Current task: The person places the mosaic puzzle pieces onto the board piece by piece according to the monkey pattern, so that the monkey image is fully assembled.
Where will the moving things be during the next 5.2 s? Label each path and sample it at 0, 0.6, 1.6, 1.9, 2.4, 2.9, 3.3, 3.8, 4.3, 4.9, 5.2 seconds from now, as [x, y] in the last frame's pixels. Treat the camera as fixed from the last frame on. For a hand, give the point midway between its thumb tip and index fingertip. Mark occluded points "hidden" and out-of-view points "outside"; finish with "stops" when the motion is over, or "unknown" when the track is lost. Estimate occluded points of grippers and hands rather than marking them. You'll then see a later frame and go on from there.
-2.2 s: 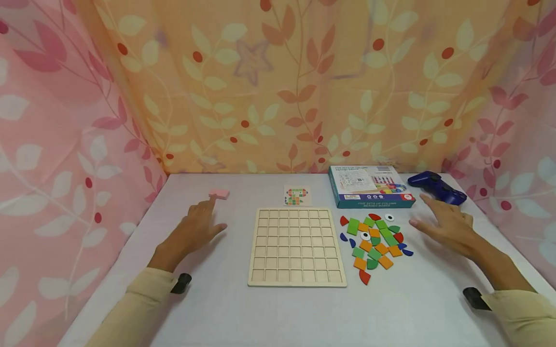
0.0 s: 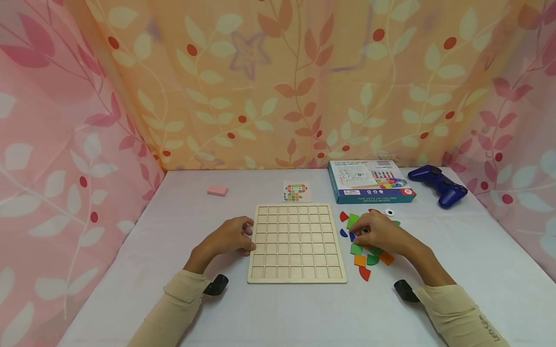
blue semicircle tile: [352, 236] [351, 233] [327, 224] stops
right hand: [350, 240] [348, 238] [324, 228] [322, 228] [322, 228] [342, 218] [359, 218] [359, 218] [359, 220] [361, 223] [353, 221]

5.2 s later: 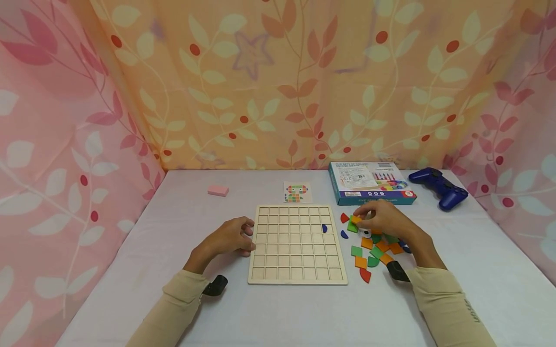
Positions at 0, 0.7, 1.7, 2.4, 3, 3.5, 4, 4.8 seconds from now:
orange square tile: [355, 220] [329, 222] [316, 228] stops
right hand: [354, 222] [329, 224] [316, 228] [322, 222] [354, 212] [370, 213] [372, 214] [367, 217]

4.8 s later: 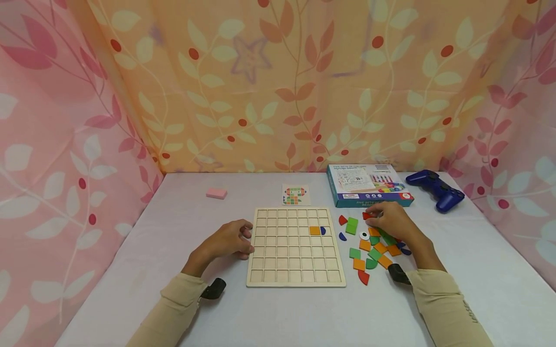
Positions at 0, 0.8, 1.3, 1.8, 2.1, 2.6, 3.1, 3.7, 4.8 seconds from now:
red quarter-circle tile: [367, 216] [360, 215] [336, 215] [318, 218] [315, 219] stops
right hand: [365, 219] [359, 218] [334, 219] [317, 221] [313, 222] [313, 220] [332, 219] [339, 221] [340, 225]

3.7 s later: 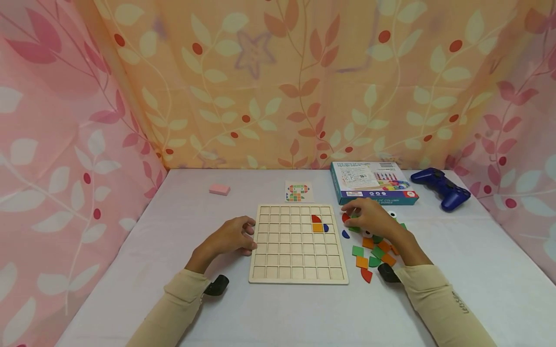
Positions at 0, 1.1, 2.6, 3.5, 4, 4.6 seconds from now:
red quarter-circle tile: [346, 218] [345, 221] [320, 237] stops
right hand: [342, 219] [344, 223] [317, 239] stops

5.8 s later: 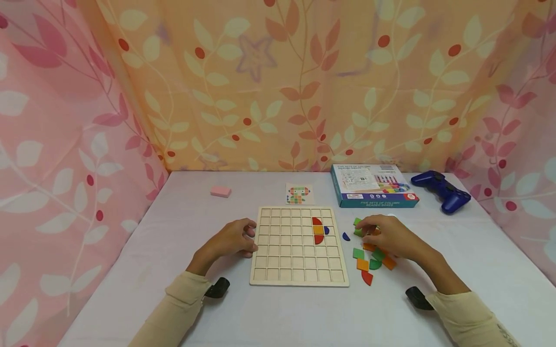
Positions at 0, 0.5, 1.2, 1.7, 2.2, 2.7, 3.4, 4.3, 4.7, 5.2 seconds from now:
green square tile: [394, 241] [394, 241] [394, 241] [394, 241] [394, 241] [395, 245] [387, 240] [346, 234] [329, 232] [314, 235]
right hand: [358, 237] [381, 236] [395, 233] [394, 239] [394, 241] [394, 245] [386, 244] [344, 237] [327, 234] [312, 238]

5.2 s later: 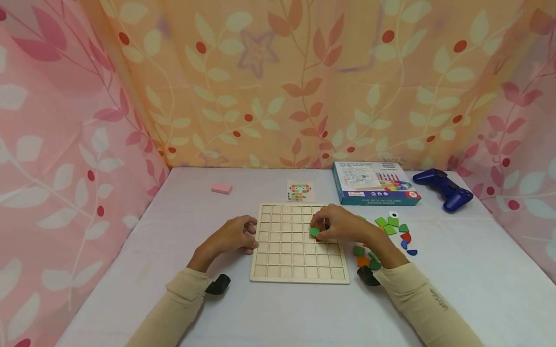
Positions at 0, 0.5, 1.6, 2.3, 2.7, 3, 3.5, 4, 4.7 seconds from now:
round white eye tile: [370, 234] [370, 234] [370, 234] [370, 234] [370, 234] [370, 231] [369, 229] [368, 227] [349, 223]
right hand: [313, 236] [307, 239] [331, 224] [359, 225] [363, 228] [364, 228] [365, 231] [366, 230] [346, 226]

